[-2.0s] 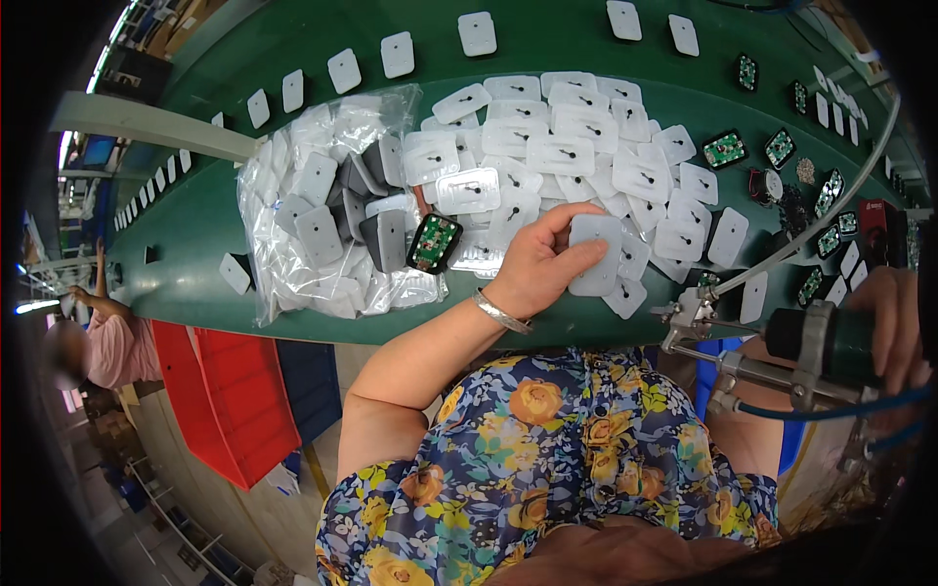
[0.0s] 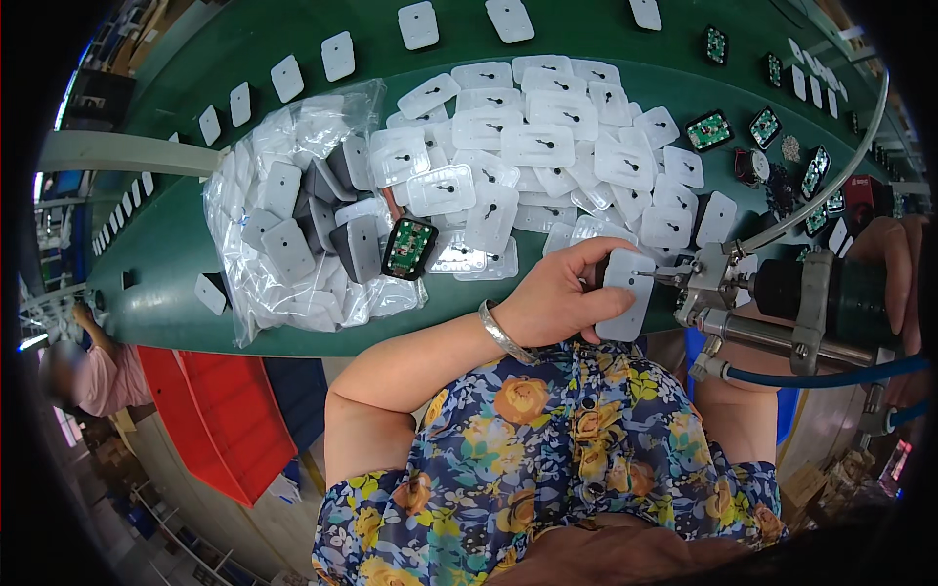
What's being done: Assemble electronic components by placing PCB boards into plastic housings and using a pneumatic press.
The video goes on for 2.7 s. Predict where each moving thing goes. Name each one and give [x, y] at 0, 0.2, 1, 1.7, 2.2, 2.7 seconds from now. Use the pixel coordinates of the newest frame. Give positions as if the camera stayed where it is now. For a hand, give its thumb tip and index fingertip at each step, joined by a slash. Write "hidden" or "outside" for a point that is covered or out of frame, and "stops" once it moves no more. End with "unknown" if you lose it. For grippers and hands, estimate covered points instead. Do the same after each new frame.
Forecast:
pneumatic screwdriver: hidden [801, 311] [777, 311] [768, 302] hidden hidden
black housing with white cover: [624, 294] [636, 295] [608, 261] [591, 238] [609, 262] [618, 267]
left hand: [637, 305]/[648, 256] [649, 305]/[664, 254] [619, 264]/[622, 221] [604, 248]/[605, 205] [613, 257]/[621, 227] [619, 257]/[623, 223]

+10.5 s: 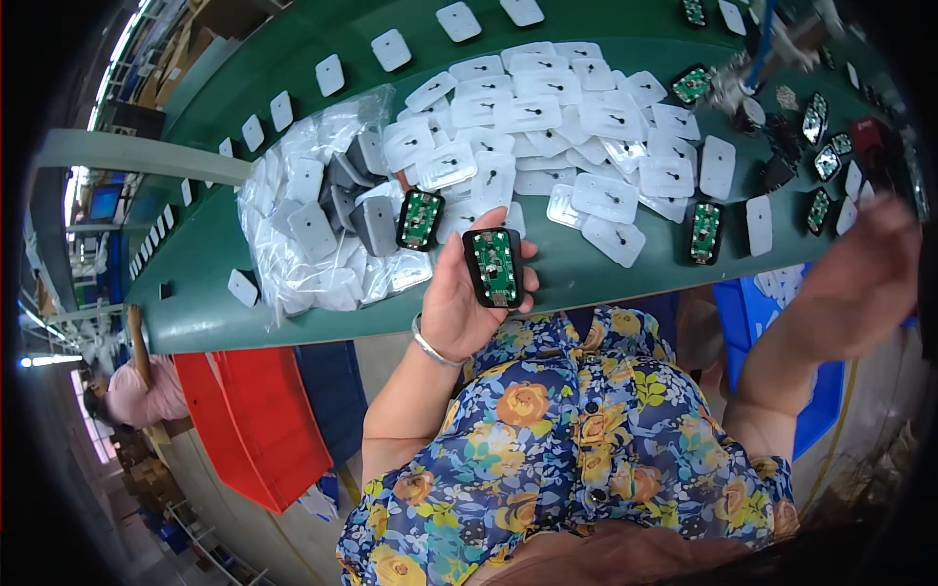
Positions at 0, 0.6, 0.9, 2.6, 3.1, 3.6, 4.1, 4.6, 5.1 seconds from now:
pneumatic screwdriver: [777, 56] [777, 56] [777, 56] [777, 56] [817, 33] outside outside outside [282, 68]
black housing with circuit board: [494, 267] [533, 255] [595, 252] [586, 291] [561, 277] [568, 203] [586, 195] [592, 241] [511, 188]
white plastic cover: [613, 239] [591, 250] [620, 250] hidden [568, 278] [573, 200] [593, 193] [615, 259] [517, 185]
left hand: [456, 239]/[506, 213] [531, 254]/[536, 212] [595, 286]/[610, 231] [574, 314]/[608, 271] [570, 282]/[566, 231] [580, 196]/[584, 165] [600, 191]/[604, 162] [616, 250]/[625, 214] [513, 181]/[517, 152]
right hand: [866, 244]/[862, 184] [622, 297]/[619, 274] [657, 286]/[661, 279] unknown

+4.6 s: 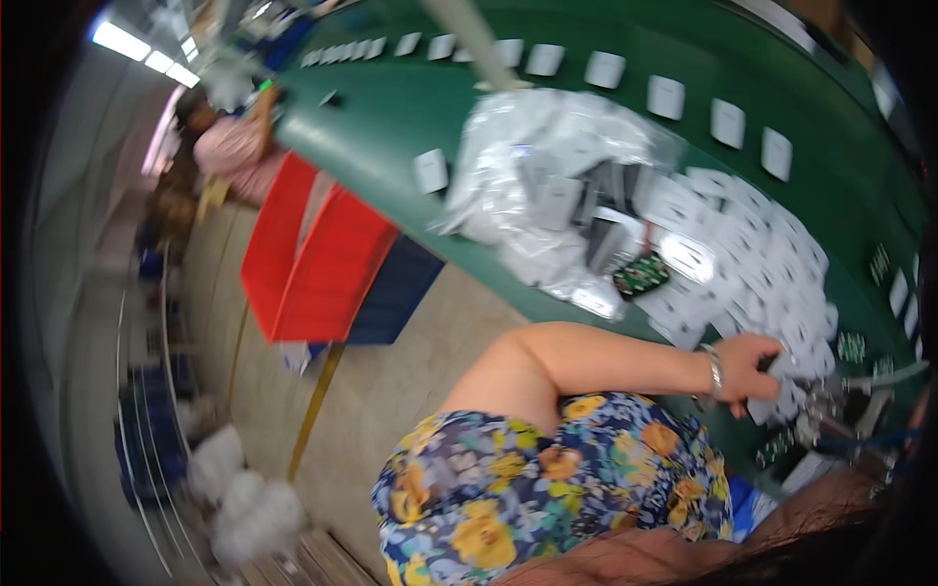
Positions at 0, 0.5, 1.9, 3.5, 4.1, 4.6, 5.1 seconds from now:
pneumatic screwdriver: [868, 348] [856, 354] [863, 353] hidden [910, 377] [898, 360] [898, 360]
black housing with circuit board: [768, 374] [730, 302] [748, 322] [783, 157] [759, 137] stops
white plastic cover: [772, 393] [740, 303] [757, 324] [787, 157] [760, 136] stops
black housing with circuit board: [879, 265] [879, 265] [879, 265] [879, 265] [909, 214] [799, 267] [738, 336]
left hand: [781, 390]/[789, 372] [748, 298]/[753, 277] [773, 315]/[762, 293] [808, 158]/[796, 137] [872, 216]/[858, 180] [814, 275]/[807, 246] [736, 304]/[752, 309]

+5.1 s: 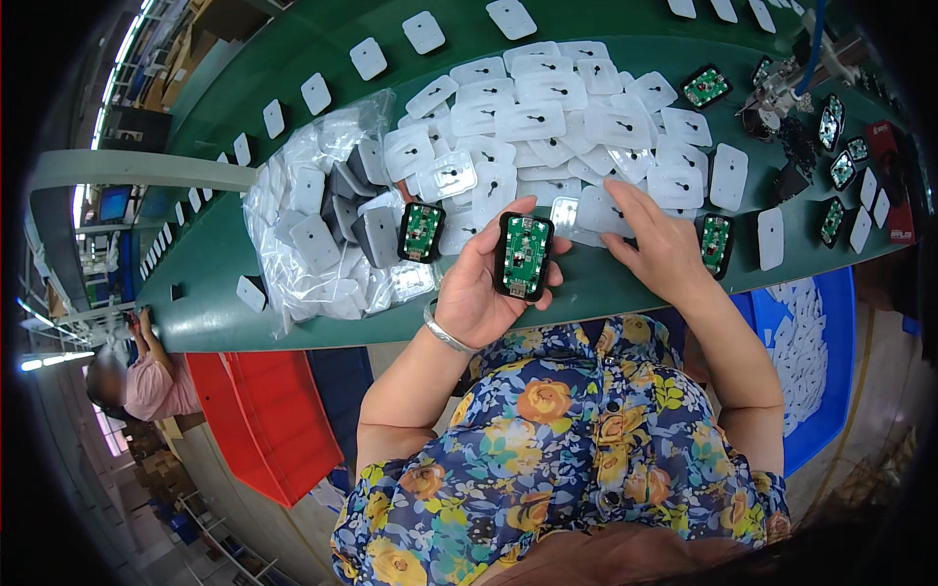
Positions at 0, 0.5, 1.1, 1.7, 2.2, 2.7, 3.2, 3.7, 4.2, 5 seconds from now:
pneumatic screwdriver: [791, 88] [791, 88] [791, 88] [791, 88] [791, 88] [848, 96] [732, 98] [734, 109] [687, 114] [751, 149]
black housing with circuit board: [523, 255] [554, 261] [579, 262] [573, 265] [567, 281] [557, 266] [603, 228] [620, 232] [603, 227] [605, 211]
white plastic cover: [604, 211] [592, 262] [592, 262] hidden hidden [566, 268] [610, 228] [627, 233] [615, 229] [611, 209]
left hand: [495, 223]/[541, 203] [560, 288]/[547, 227] [581, 286]/[595, 243] [574, 287]/[586, 243] [565, 310]/[589, 271] [562, 264]/[568, 214] [597, 211]/[606, 180] [610, 209]/[620, 181] [593, 211]/[600, 179] [587, 182]/[598, 163]
right hand: [623, 241]/[620, 185] [626, 289]/[627, 254] [647, 274]/[649, 260] [640, 273]/[641, 259] [663, 276]/[664, 261] unknown

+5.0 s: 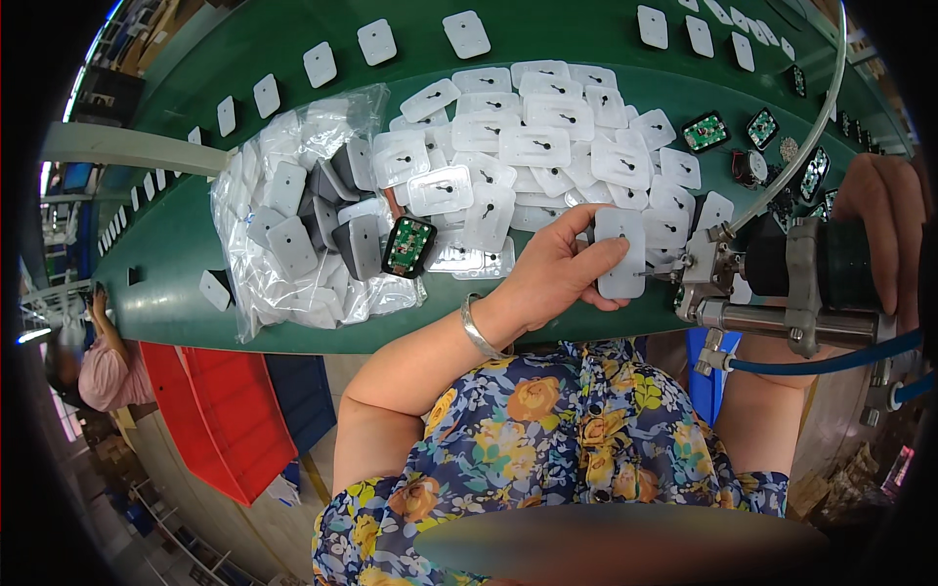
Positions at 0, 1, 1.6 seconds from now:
pneumatic screwdriver: [788, 267] [786, 272] [764, 285]

